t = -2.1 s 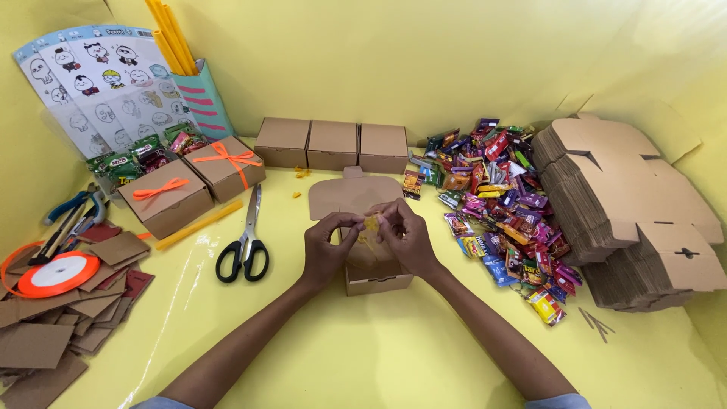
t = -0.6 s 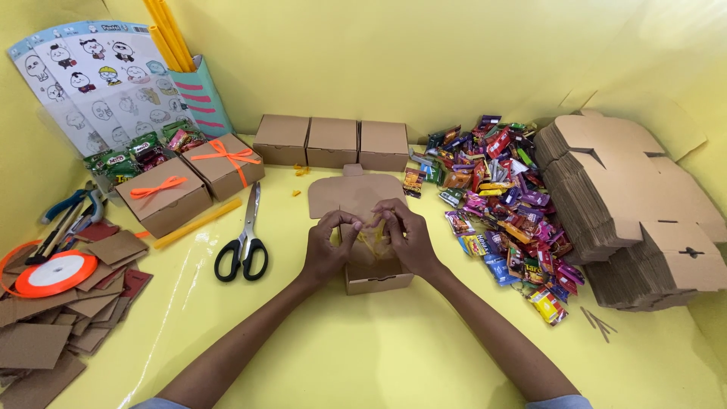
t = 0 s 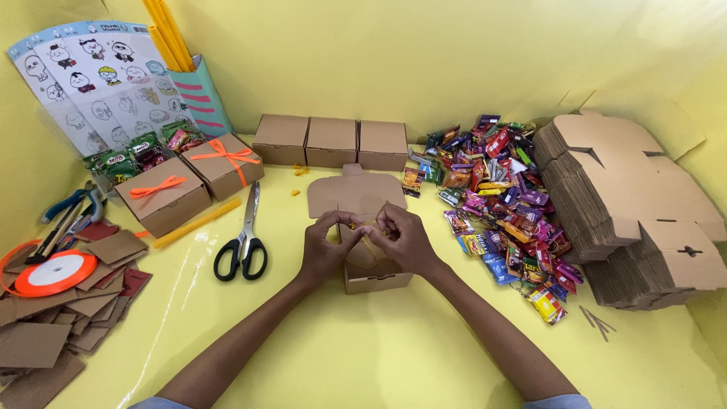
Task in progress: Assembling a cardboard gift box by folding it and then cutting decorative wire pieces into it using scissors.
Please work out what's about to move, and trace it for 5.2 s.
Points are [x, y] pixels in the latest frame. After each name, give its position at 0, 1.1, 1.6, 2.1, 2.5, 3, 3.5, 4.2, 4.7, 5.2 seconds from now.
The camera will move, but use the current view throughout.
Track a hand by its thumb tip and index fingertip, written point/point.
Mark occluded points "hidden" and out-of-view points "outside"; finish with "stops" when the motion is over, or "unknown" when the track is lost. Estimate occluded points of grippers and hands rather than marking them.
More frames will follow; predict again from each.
yellow shredded strand bundle: [366, 228] [372, 228] [374, 231] [383, 220] [382, 226] [389, 216] [386, 207] [357, 237] [360, 262] [361, 264]
small yellow wire piece: [295, 192] [295, 192] [295, 192] [295, 192] [295, 192] [295, 192] [295, 192] [295, 192] [311, 202] [329, 213]
left hand: [365, 229]/[361, 224] [367, 232]/[368, 220] [370, 236]/[373, 220] [367, 233]/[370, 234] [365, 230]/[365, 232] [363, 227]/[365, 228] [347, 215]/[357, 214] [338, 220]/[342, 198] [313, 200]/[315, 181] [288, 213]/[299, 204]
right hand: [369, 230]/[381, 233] [370, 224]/[370, 224] [374, 226]/[372, 225] [412, 201]/[403, 214] [384, 216]/[374, 204] [395, 202]/[392, 215] [402, 193]/[397, 204] [365, 251]/[359, 240] [380, 236]/[353, 219] [367, 247]/[352, 253]

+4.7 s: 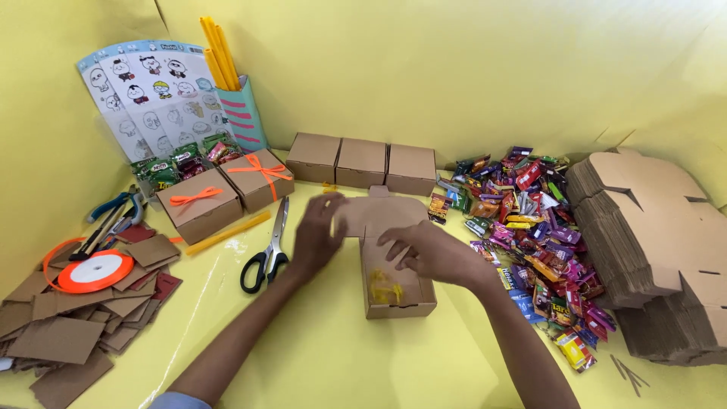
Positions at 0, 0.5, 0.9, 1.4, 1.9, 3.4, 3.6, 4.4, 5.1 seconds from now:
small yellow wire piece: [340, 222] [357, 235] [373, 246] [383, 248] [382, 248] [385, 250] [385, 250] [378, 250] [377, 252]
left hand: [341, 220]/[345, 202] [314, 229]/[325, 222] [378, 249]/[373, 240] [378, 251]/[376, 244] [377, 250]/[376, 244] [362, 246]/[376, 248] [363, 247]/[377, 249] [360, 248]/[375, 250] [373, 249]/[371, 256]
right hand: [407, 263]/[380, 243] [392, 272]/[376, 277] [379, 249]/[377, 236] [387, 251]/[382, 247] [385, 255]/[381, 248] [384, 256]/[391, 255] [386, 253]/[390, 251] [387, 253]/[378, 244] [386, 256]/[381, 255]

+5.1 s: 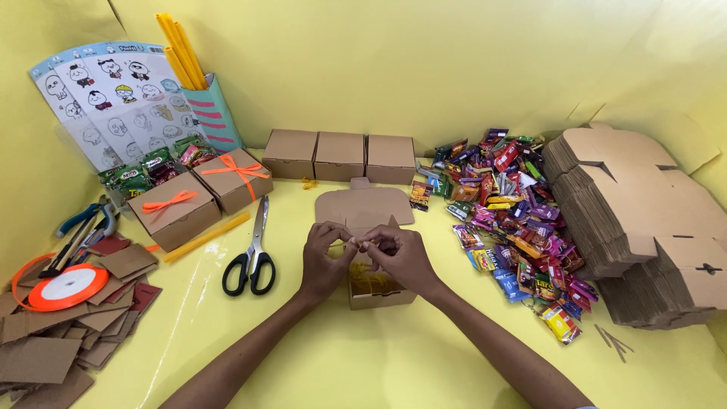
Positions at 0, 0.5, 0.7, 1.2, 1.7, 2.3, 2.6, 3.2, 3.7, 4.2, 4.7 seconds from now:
left hand: [354, 240]/[353, 248] [347, 240]/[344, 250] [346, 240]/[340, 248] [343, 238]/[349, 233] [340, 236]/[354, 237] [336, 237]/[349, 236] [334, 234]/[347, 235] [336, 234]/[351, 238] [359, 239]/[359, 241] [361, 240]/[360, 240] [353, 235]/[353, 236]

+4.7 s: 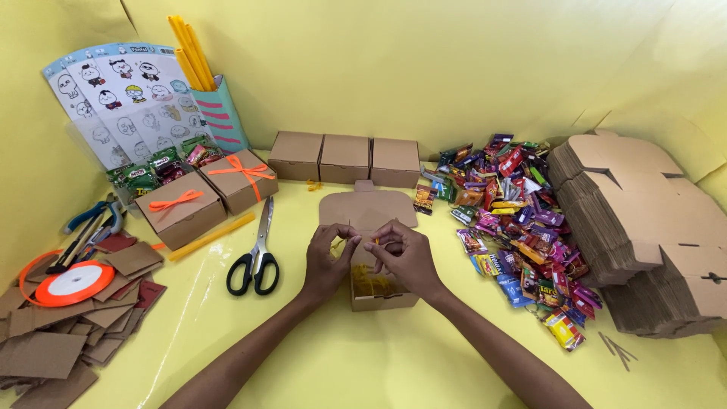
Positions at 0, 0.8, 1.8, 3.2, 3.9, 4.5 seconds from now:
left hand: [358, 237]/[357, 238] [352, 234]/[352, 235] [361, 239]/[361, 239] [370, 243]/[371, 231] [361, 236]/[359, 240] [350, 234]/[347, 235]

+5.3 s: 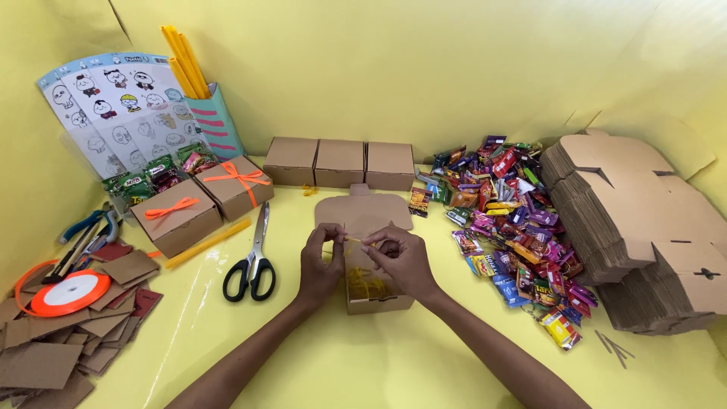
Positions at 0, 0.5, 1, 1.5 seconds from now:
left hand: [339, 237]/[347, 237] [347, 243]/[359, 241] [349, 237]/[349, 229] [355, 241]/[342, 224]

